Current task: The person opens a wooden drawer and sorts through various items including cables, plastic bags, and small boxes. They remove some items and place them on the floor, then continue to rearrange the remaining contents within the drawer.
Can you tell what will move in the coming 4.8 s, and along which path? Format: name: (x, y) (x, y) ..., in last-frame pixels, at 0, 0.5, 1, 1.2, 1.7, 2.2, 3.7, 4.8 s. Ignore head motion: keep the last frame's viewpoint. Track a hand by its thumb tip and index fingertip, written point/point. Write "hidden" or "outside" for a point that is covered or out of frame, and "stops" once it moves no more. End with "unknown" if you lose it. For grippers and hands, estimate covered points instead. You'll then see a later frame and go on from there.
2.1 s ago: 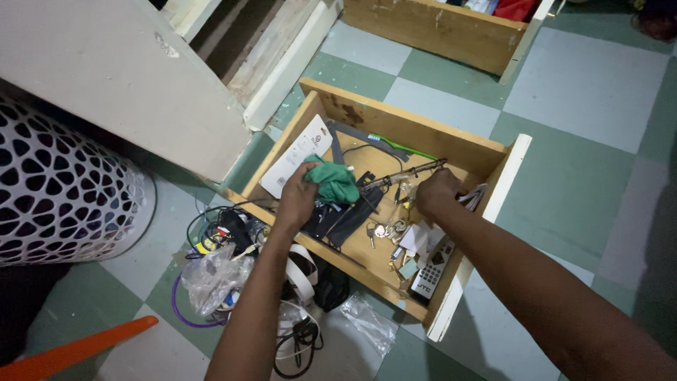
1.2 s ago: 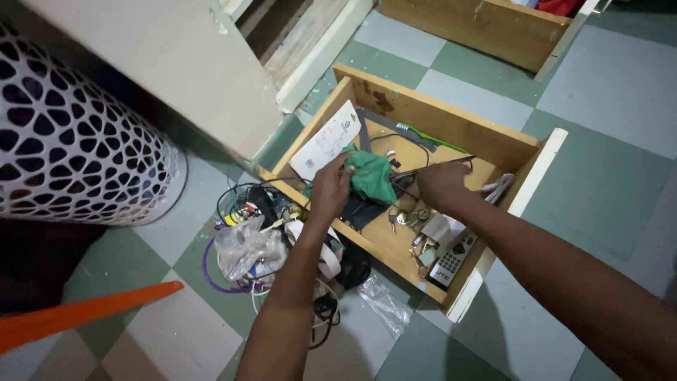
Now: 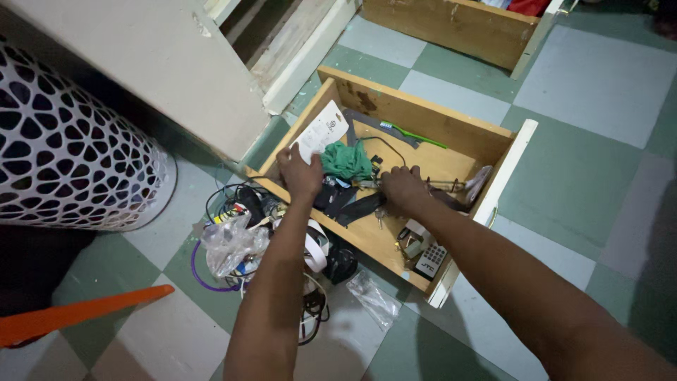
bundle of green cloth, black items and cables: (348, 169) (347, 168) (351, 171) (352, 168) (362, 162) (351, 165) (344, 165) (347, 148)
white blister pack card: (318, 133) (318, 136) (328, 152) (327, 152) (347, 148) (317, 150) (331, 148) (306, 119)
left hand: (317, 155)/(296, 143) (318, 168)/(298, 140) (342, 171)/(310, 163) (349, 181)/(314, 162) (365, 191)/(328, 154) (340, 174)/(315, 158) (356, 175)/(331, 183) (336, 155)/(342, 151)
right hand: (390, 205)/(389, 181) (382, 200)/(388, 190) (384, 202)/(388, 190) (386, 200)/(391, 190) (374, 179)/(378, 170) (360, 194)/(359, 179) (354, 174)/(349, 184) (348, 163)/(348, 140)

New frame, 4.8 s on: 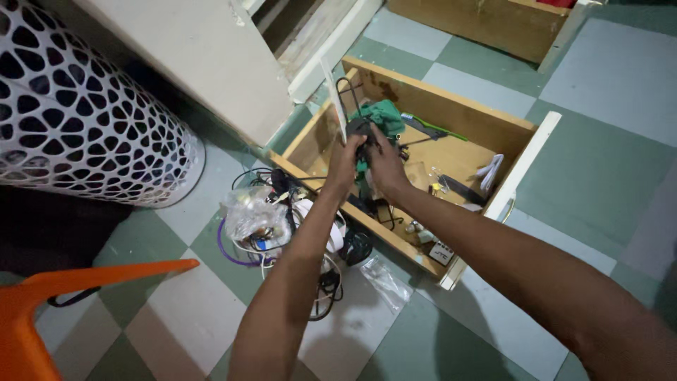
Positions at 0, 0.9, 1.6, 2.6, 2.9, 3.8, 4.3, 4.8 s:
bundle of green cloth, black items and cables: (372, 129) (301, 123) (260, 183) (276, 191) (271, 190) (264, 195) stops
white blister pack card: (334, 101) (246, 63) (199, 148) (253, 175) (247, 188) (238, 196) stops
left hand: (360, 137)/(366, 135) (268, 126)/(279, 127) (227, 182)/(239, 182) (273, 200)/(238, 207) (263, 221)/(239, 213) (322, 183)/(297, 146) (366, 199)/(349, 179) (341, 186)/(329, 165)
right hand: (371, 146)/(372, 125) (295, 147)/(308, 114) (254, 205)/(259, 178) (268, 231)/(267, 214) (278, 223)/(272, 205) (378, 153)/(375, 146) (480, 146)/(485, 148) (476, 159)/(483, 163)

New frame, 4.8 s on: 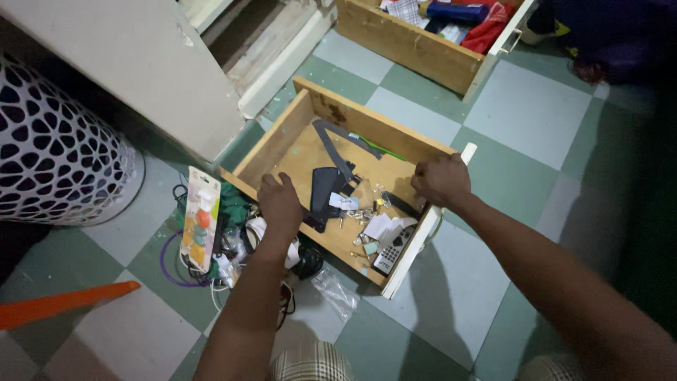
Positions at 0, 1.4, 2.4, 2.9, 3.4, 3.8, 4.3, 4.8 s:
wooden drawer with remote and keys: (349, 185) (347, 187) (342, 174) (334, 155) (335, 148) (331, 155) (329, 150) (281, 122)
left hand: (294, 202)/(283, 182) (244, 235)/(208, 224) (349, 214)/(342, 220) (345, 215)/(334, 214) (342, 215)/(331, 214) (341, 223)/(331, 221) (348, 233)/(333, 225) (388, 160)/(386, 171)
right hand: (415, 181)/(422, 183) (415, 184)/(424, 187) (403, 190)/(412, 197) (395, 190)/(403, 193) (394, 186)/(398, 180) (396, 192)/(395, 184) (383, 177)/(397, 179) (403, 131)/(386, 134)

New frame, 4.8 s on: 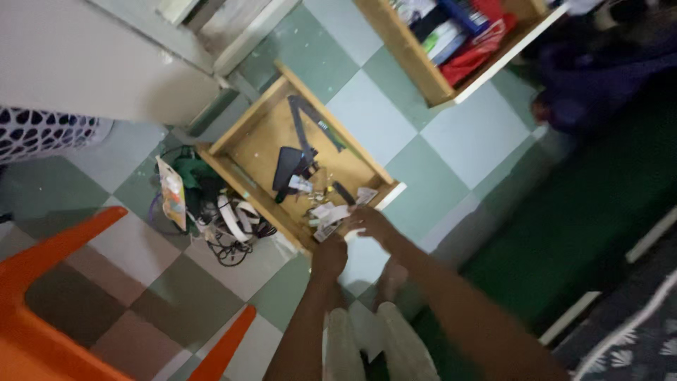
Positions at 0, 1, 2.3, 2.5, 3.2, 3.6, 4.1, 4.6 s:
left hand: (342, 242)/(341, 244) (428, 160)/(417, 167) outside outside (493, 19)/(484, 23) (458, 35)/(449, 41) (457, 33)/(446, 41) (476, 36)/(464, 36)
right hand: (357, 219)/(348, 213) (430, 148)/(422, 155) (494, 11)/(487, 19) (506, 1)/(496, 2) (479, 58)/(474, 62) (449, 67)/(449, 63) (437, 60)/(436, 60) (455, 59)/(456, 54)

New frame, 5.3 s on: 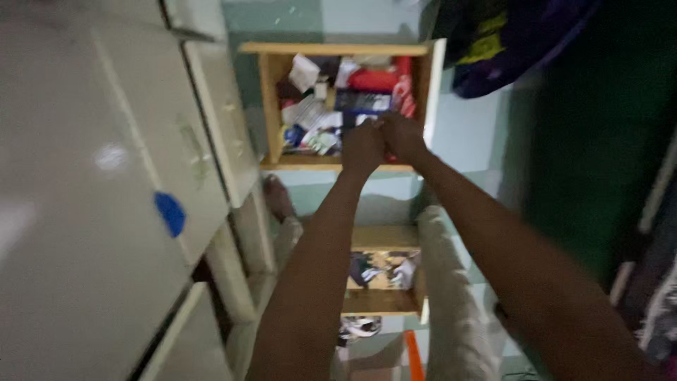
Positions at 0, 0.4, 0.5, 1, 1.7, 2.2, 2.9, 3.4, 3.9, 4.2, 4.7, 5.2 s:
blue bottle with gold cap: (360, 102) (360, 102) (360, 102) (388, 106) (356, 119) (367, 126) (359, 120) (330, 155) (335, 172) (321, 168) (338, 135) (353, 106)
black travel toiletry pouch with clear front: (360, 121) (360, 121) (360, 121) (360, 121) (360, 121) (360, 121) (379, 128) (359, 149) (354, 164) (344, 161) (367, 129) (390, 103)
left hand: (382, 134)/(376, 137) (363, 147)/(359, 144) (362, 152)/(354, 144) (374, 116)/(369, 110) (366, 135)/(352, 120) (368, 141)/(359, 137) (368, 126)/(350, 123) (355, 153)/(350, 149) (348, 181)/(335, 169) (333, 169)/(330, 168) (378, 122)/(368, 137) (407, 92)/(378, 113)
right hand: (381, 135)/(385, 134) (365, 144)/(368, 140) (365, 146)/(368, 140) (398, 125)/(407, 90) (370, 139)/(380, 131) (369, 152)/(367, 148) (377, 125)/(389, 117) (363, 158)/(373, 150) (350, 179)/(361, 163) (353, 191)/(362, 171) (383, 174)/(389, 154) (406, 143)/(414, 122)

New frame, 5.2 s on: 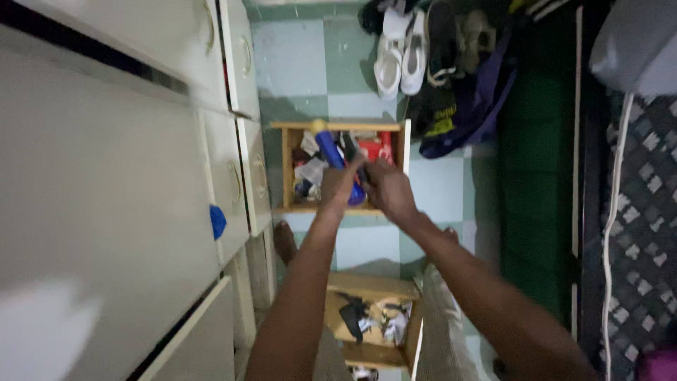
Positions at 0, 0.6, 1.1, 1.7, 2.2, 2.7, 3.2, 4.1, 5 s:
blue bottle with gold cap: (334, 157) (346, 159) (338, 165) (346, 161) (333, 155) (400, 142) (356, 84) (362, 74) (351, 79)
black travel toiletry pouch with clear front: (357, 159) (389, 163) (390, 162) (391, 163) (396, 129) (476, 113) (382, 60) (382, 52) (369, 69)
left hand: (363, 155)/(350, 166) (357, 165)/(346, 155) (352, 179)/(345, 160) (369, 180)/(336, 142) (371, 153)/(322, 146) (430, 137)/(380, 139) (374, 99)/(347, 96) (370, 90)/(356, 88) (350, 153)/(337, 145)
right hand: (366, 183)/(368, 172) (407, 154)/(399, 152) (422, 142)/(407, 140) (405, 155)/(402, 143) (420, 167)/(418, 125) (453, 151)/(440, 124) (382, 101)/(380, 76) (380, 82)/(377, 63) (369, 92)/(371, 77)

